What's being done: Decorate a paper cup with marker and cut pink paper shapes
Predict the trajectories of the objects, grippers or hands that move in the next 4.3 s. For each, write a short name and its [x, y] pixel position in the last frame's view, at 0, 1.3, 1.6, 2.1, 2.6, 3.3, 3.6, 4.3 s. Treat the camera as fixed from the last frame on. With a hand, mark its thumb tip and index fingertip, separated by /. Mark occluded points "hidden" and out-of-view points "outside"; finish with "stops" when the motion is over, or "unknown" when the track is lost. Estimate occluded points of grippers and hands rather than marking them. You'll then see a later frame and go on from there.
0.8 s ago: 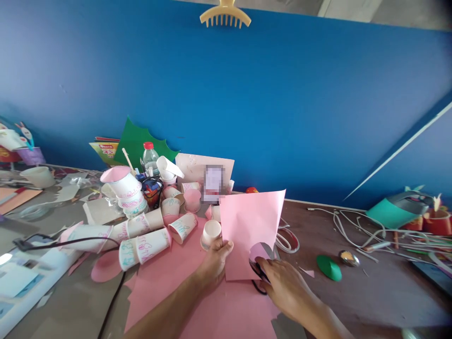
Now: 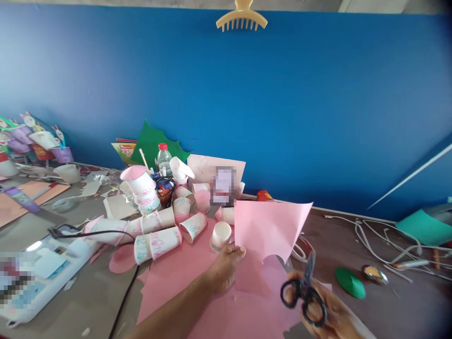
pink paper sheet with curved cutouts: [267, 235] [265, 235] [267, 238] [295, 245] [290, 247] [287, 245] [286, 245] [290, 249]
black-handled scissors: hidden [281, 266] [298, 277] [273, 285] [281, 265] [285, 278] [295, 254] [281, 261]
left hand: [249, 247]/[246, 256] [247, 244]/[252, 246] [249, 247]/[254, 248] [254, 254]/[258, 257] [257, 262]/[267, 252] [252, 252]/[253, 243] [254, 253]/[257, 248] [259, 256]/[260, 244]

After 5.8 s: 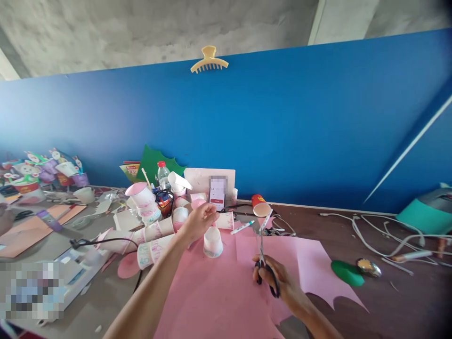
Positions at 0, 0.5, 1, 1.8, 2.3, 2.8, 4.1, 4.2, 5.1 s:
black-handled scissors: [262, 260] [279, 250] [280, 250] [296, 244] [292, 245] [277, 249] stops
red paper cup: [261, 205] [261, 203] [258, 222] [252, 267] [255, 275] hidden [256, 278] stops
left hand: [221, 213]/[219, 212] [265, 193]/[256, 195] unknown
right hand: [259, 265]/[254, 263] [276, 250]/[267, 250] [279, 250]/[268, 249] [294, 245]/[286, 241] [289, 246]/[280, 244] [273, 249]/[266, 249] [270, 252]/[264, 251] stops

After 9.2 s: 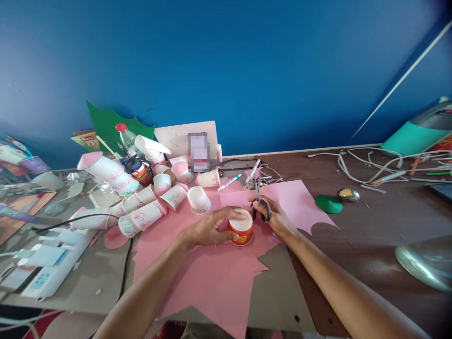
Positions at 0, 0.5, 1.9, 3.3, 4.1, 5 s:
black-handled scissors: [258, 200] [258, 200] [263, 207] hidden [254, 176] [254, 176]
white marker with teal band: [230, 182] [230, 182] [230, 182] [230, 182] [274, 200] [265, 210]
left hand: [237, 238]/[245, 218] [237, 238]/[246, 219] [232, 234]/[244, 228] [236, 236]/[241, 232] [232, 229]/[242, 217] [228, 224]/[237, 209]
right hand: [253, 201]/[250, 201] [253, 201]/[250, 201] [260, 214]/[260, 204] [239, 179]/[233, 180] [263, 200]/[263, 200] [258, 206]/[255, 212]

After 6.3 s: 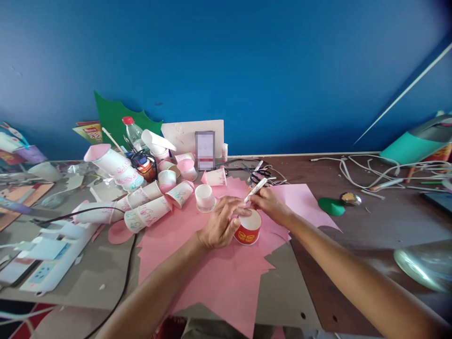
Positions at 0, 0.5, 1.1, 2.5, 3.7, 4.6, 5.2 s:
white marker with teal band: [256, 189] [238, 190] [234, 190] [269, 287] [234, 271] [280, 294] [283, 223]
right hand: [248, 198]/[248, 200] [235, 206]/[236, 207] [235, 208]/[236, 208] [262, 278]/[251, 273] [237, 259]/[225, 252] [273, 277]/[256, 273] [263, 236]/[267, 215]

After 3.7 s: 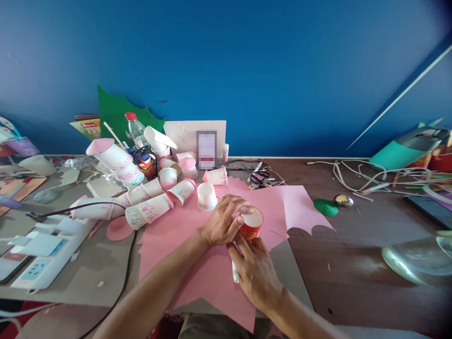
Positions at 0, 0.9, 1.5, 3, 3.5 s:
red paper cup: [250, 223] [249, 224] [248, 224] [241, 164] [241, 164]
white marker with teal band: [235, 267] [282, 288] [284, 220] [263, 196] [259, 198]
left hand: [244, 221]/[254, 208] [244, 220]/[252, 202] [241, 220]/[252, 208] [229, 203]/[233, 198] [231, 206]/[233, 202]
right hand: [239, 256]/[226, 249] [275, 272]/[259, 267] [265, 233]/[269, 213] [255, 206]/[252, 192] [255, 207]/[251, 194]

